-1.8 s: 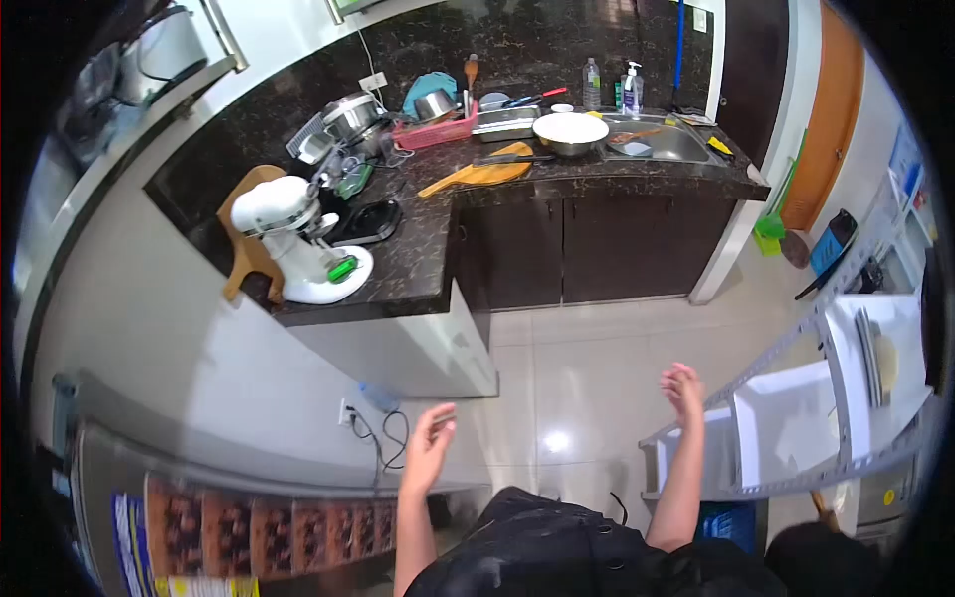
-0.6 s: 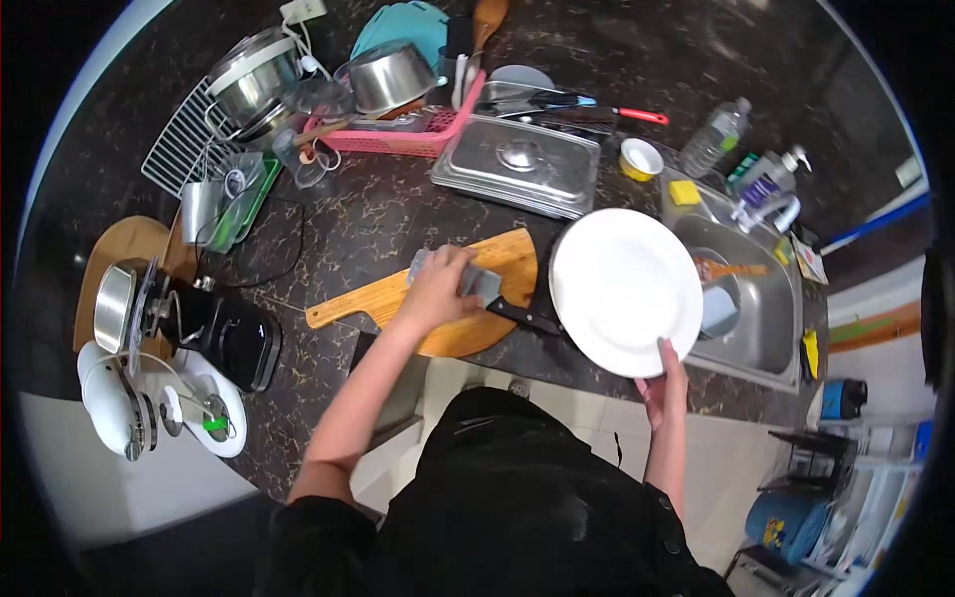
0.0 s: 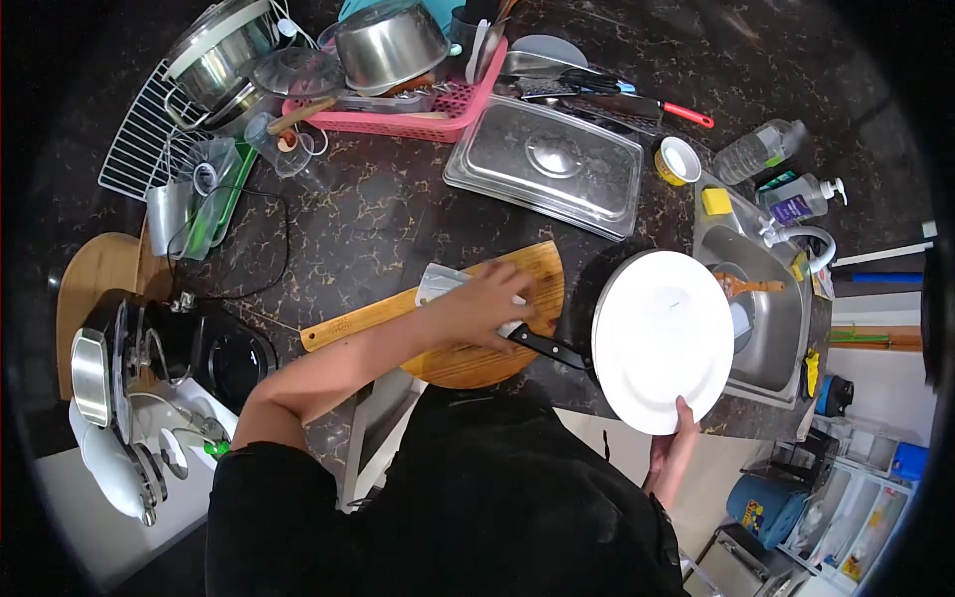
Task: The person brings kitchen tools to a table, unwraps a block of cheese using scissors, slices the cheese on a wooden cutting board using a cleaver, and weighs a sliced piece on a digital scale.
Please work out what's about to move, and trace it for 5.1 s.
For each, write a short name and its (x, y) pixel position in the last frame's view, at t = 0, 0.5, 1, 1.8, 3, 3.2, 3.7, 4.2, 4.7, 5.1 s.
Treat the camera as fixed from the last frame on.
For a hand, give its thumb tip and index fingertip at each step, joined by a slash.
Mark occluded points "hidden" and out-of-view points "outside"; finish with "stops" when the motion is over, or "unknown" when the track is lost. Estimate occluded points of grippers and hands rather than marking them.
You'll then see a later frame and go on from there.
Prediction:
white plate: (662, 342) (643, 352) (643, 356) (641, 361) (679, 376) (715, 351) (477, 499) outside outside outside
steel mixing bowl: (591, 331) (585, 352) (587, 358) (590, 366) (615, 377) (654, 357) (456, 509) outside outside outside
half-round wooden cutting board: (477, 340) (477, 340) (477, 340) (477, 340) (463, 349) (462, 375) (417, 570) outside outside outside
cleaver with black handle: (492, 316) (420, 348) (340, 344) (323, 361) (364, 353) (360, 426) outside outside outside outside
left hand: (509, 346)/(529, 306) (467, 367)/(470, 345) (402, 357)/(404, 332) (302, 360)/(301, 350) (348, 391)/(339, 365) (353, 460)/(339, 441) outside outside outside outside

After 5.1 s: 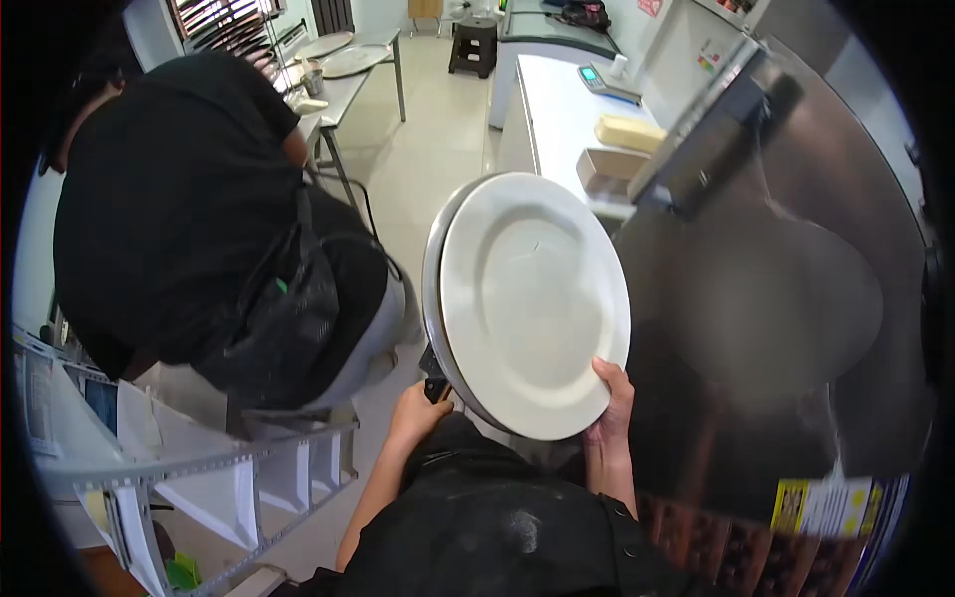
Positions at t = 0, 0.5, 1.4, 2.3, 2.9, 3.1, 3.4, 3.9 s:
white plate: (534, 306) (543, 65) (603, 48) (640, 103) (617, 106) (633, 114) (663, 132) (670, 159)
steel mixing bowl: (433, 291) (506, 93) (591, 67) (631, 105) (614, 108) (628, 115) (655, 131) (670, 157)
half-round wooden cutting board: (475, 312) (506, 186) (502, 114) (567, 131) stops
cleaver with black handle: (431, 366) (455, 219) (457, 96) (588, 101) stops
wrapped block of cheese: (630, 133) (630, 133) (630, 133) (630, 133) (630, 133) (630, 133) (630, 133) (651, 127)
left hand: (449, 406)/(437, 395) (454, 256)/(441, 252) (435, 94)/(434, 90) (568, 78)/(578, 81) (575, 76)/(585, 77) (566, 83)/(578, 82) (590, 85)/(602, 78) (646, 133)/(665, 133)
right hand: (601, 363)/(587, 339) (579, 100)/(578, 99) (610, 63)/(613, 65) (607, 90)/(613, 102) (577, 90)/(581, 103) (597, 96)/(603, 111) (630, 114)/(638, 130) (643, 141)/(648, 164)

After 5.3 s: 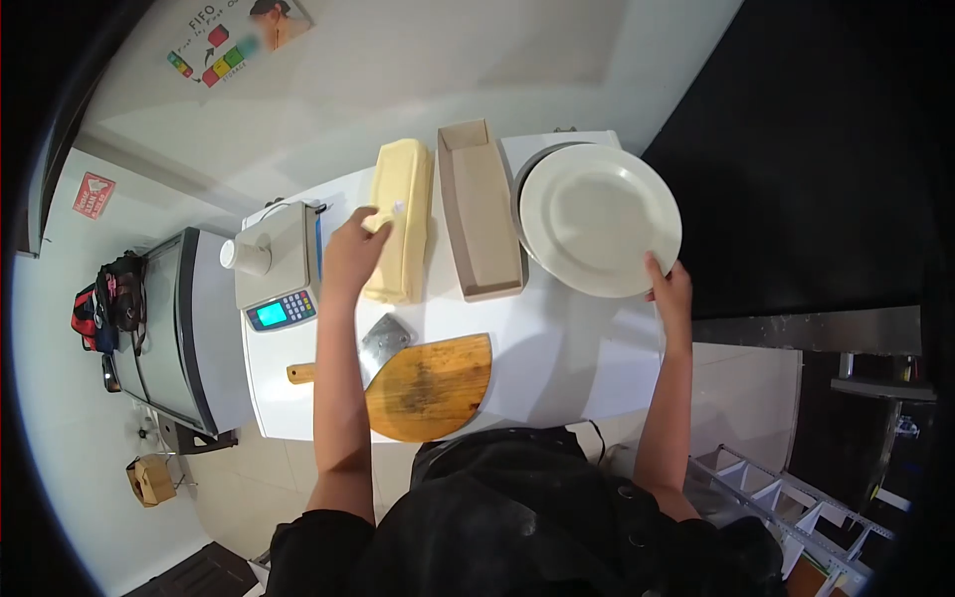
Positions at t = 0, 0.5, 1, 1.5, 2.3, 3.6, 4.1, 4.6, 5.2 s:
white plate: (600, 219) (663, 350) (600, 365) (609, 357) stops
steel mixing bowl: (521, 194) (604, 202) stops
cleaver with black handle: (379, 346) (368, 368) (356, 379) (513, 391) (527, 384) (386, 275) (326, 265) (400, 326) (443, 351)
wrapped block of cheese: (400, 219) (390, 238) (390, 238) (390, 238) (385, 233) (314, 306) (315, 312) (306, 297) (328, 283)
left hand: (388, 227)/(373, 215) (347, 419)/(328, 402) (342, 446)/(333, 438) (426, 444)/(421, 421) (365, 319)/(363, 315) (242, 323)/(235, 322) (251, 303)/(239, 290) (235, 307)/(236, 290) (273, 341)/(264, 267)
right hand: (647, 258)/(647, 255) (710, 398)/(700, 377) (647, 423)/(652, 427) (445, 425)/(446, 404) (479, 435)/(474, 425) (358, 328)/(354, 334) (302, 306)/(301, 319) (389, 370)/(393, 378) (451, 394)/(471, 380)

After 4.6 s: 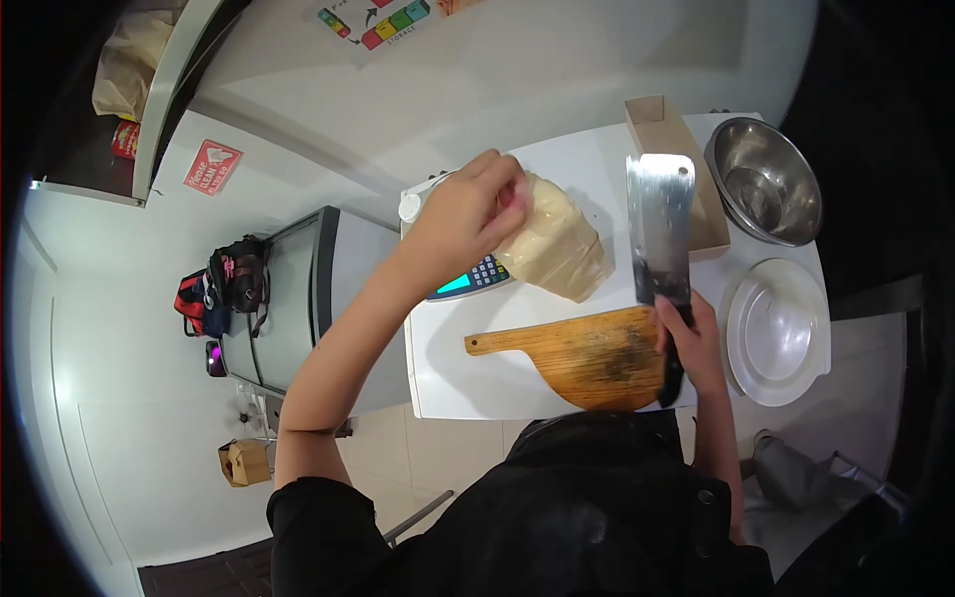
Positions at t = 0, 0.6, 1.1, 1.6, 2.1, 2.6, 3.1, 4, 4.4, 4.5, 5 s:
cleaver with black handle: (661, 261) (661, 307) (659, 303) (687, 294) (719, 317) stops
wrapped block of cheese: (549, 239) (564, 230) (580, 310) (609, 206) (631, 192) (631, 192) (631, 192) hidden hidden hidden hidden
left hand: (532, 211)/(523, 199) (561, 258)/(554, 180) (554, 396)/(590, 363) (606, 301)/(632, 289) (725, 380)/(751, 362) (872, 475)/(891, 461) unknown
right hand: (661, 300)/(659, 310) (671, 348)/(689, 333) (667, 351)/(687, 329) (677, 341)/(706, 322) (731, 390)/(747, 371) (877, 427)/(884, 416) unknown

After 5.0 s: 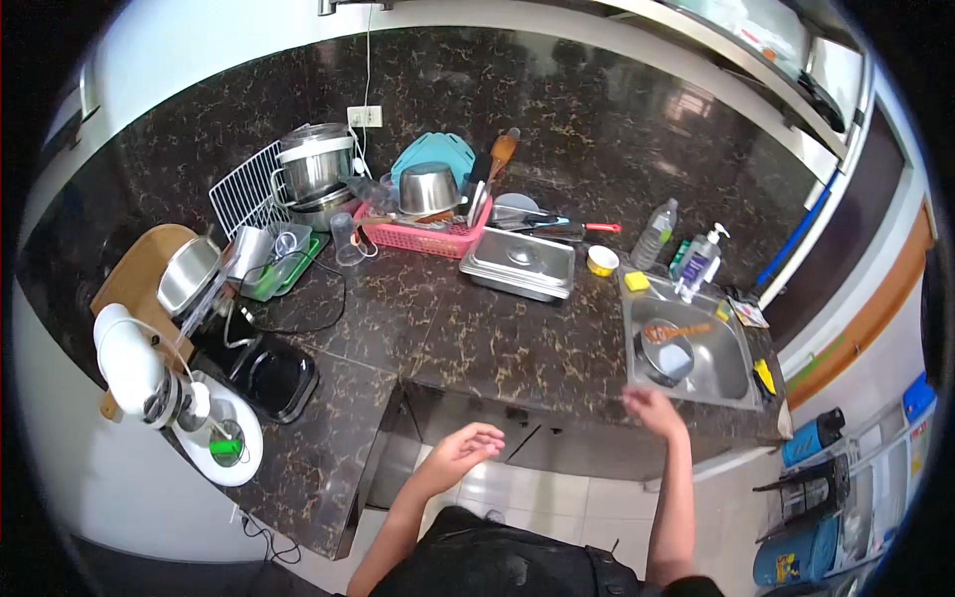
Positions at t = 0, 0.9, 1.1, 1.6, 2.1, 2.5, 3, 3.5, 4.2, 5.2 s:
black-handled scissors: hidden (533, 220) (539, 212) (558, 213) (575, 223) (526, 256) (403, 552) hidden hidden hidden
clear plastic measuring cup: (346, 239) (345, 238) (343, 235) (303, 147) (375, 167) hidden hidden hidden hidden hidden
left hand: (489, 442)/(497, 430) (343, 225)/(320, 217) (346, 228)/(327, 217) (307, 164)/(285, 170) (383, 172)/(360, 162) (381, 262)/(375, 247) (358, 588)/(352, 578) unknown
right hand: (624, 397)/(623, 391) (543, 225)/(540, 218) (551, 217)/(547, 213) (573, 221)/(572, 212) (590, 241)/(589, 236) (534, 271)/(531, 267) (444, 562)/(431, 560) unknown

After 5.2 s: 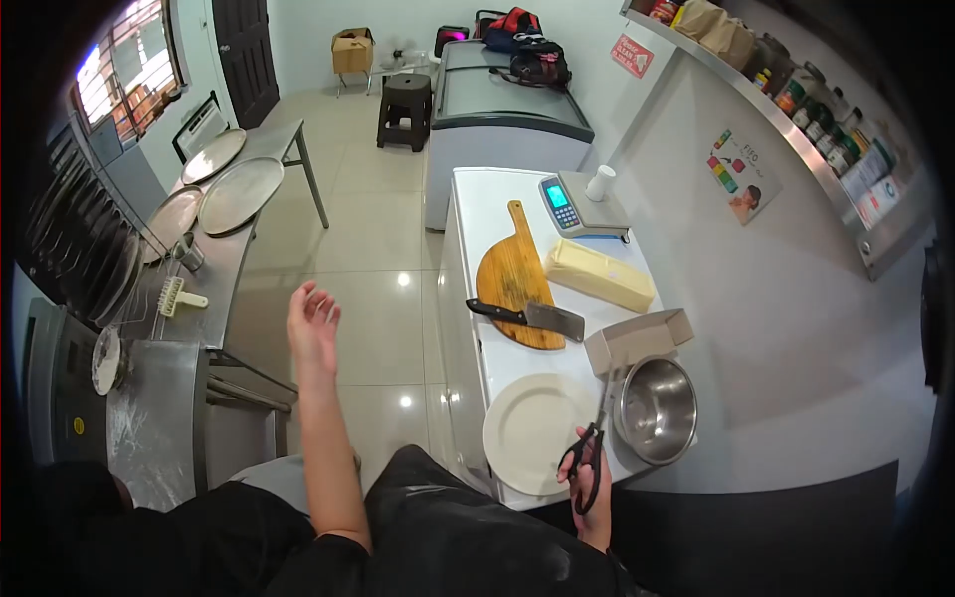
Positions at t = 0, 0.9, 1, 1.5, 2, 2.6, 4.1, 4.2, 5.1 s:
wrapped block of cheese: (600, 276) (600, 276) (600, 276) (611, 268) (606, 263) (618, 216) (622, 225) (620, 222) (632, 221)
black-handled scissors: (594, 436) (598, 265) (598, 274) (614, 257) (584, 250) (616, 216) (682, 218) (681, 214) (693, 210)
left hand: (300, 292)/(311, 285) (533, 229)/(535, 232) (542, 249)/(544, 249) (555, 251)/(555, 248) (557, 247)/(554, 249) (603, 194)/(602, 196) (645, 181)/(644, 178) (643, 179)/(643, 175) (635, 193)/(670, 191)
right hand: (581, 458)/(580, 431) (589, 269)/(587, 268) (590, 277)/(589, 277) (603, 251)/(606, 262) (565, 240)/(581, 253) (597, 204)/(621, 213) (657, 202)/(677, 219) (655, 199)/(675, 216) (668, 194)/(687, 211)

